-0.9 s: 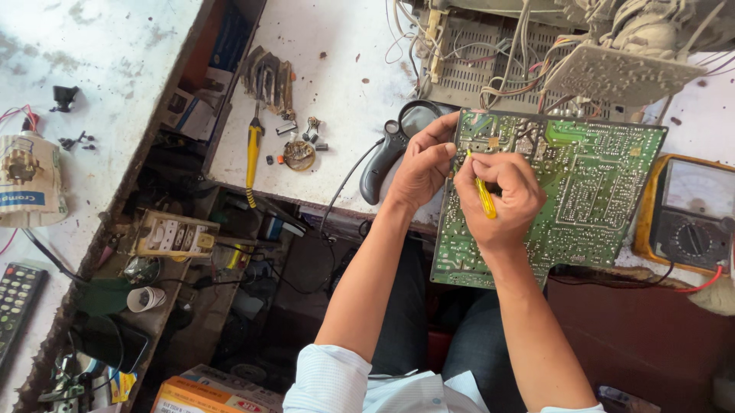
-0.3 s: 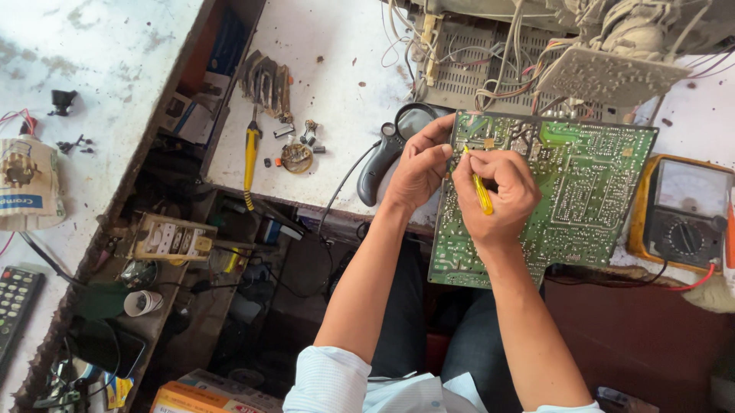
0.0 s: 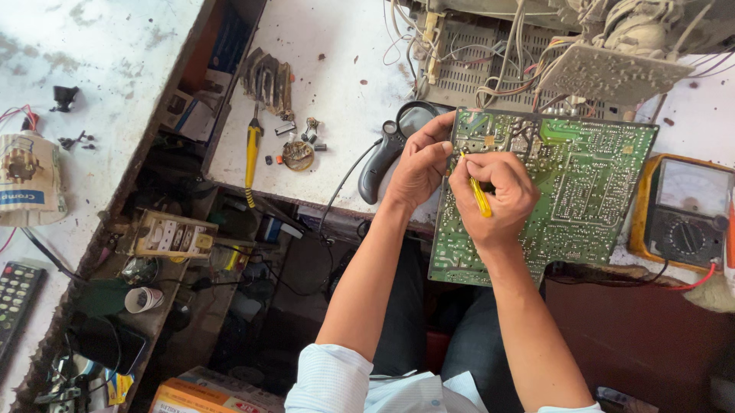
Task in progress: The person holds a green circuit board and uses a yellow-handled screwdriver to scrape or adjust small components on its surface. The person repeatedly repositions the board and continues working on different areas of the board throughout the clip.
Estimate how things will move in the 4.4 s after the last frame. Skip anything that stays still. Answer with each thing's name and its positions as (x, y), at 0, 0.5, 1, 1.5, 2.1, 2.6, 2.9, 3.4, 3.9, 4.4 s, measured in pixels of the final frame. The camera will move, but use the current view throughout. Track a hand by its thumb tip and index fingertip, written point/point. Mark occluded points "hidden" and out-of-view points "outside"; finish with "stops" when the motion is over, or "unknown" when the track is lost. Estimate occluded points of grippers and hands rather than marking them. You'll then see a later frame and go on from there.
yellow-handled screwdriver: (478, 187) (482, 181) (478, 186) (513, 195) (496, 196) (491, 188) (481, 190) (482, 184) (490, 181) outside
left hand: (449, 149)/(466, 114) (450, 150)/(468, 115) (448, 149)/(467, 115) (446, 146)/(465, 112) (443, 159)/(460, 110) (442, 156)/(450, 115) (442, 156)/(448, 116) (441, 156)/(450, 114) (442, 156)/(452, 115) (440, 158)/(443, 117)
right hand: (462, 163)/(477, 172) (465, 158)/(478, 169) (461, 159)/(474, 170) (491, 170)/(502, 177) (474, 173)/(486, 175) (467, 171)/(478, 173) (460, 169)/(473, 174) (459, 168)/(470, 172) (466, 164)/(476, 166) (708, 211)/(717, 210)

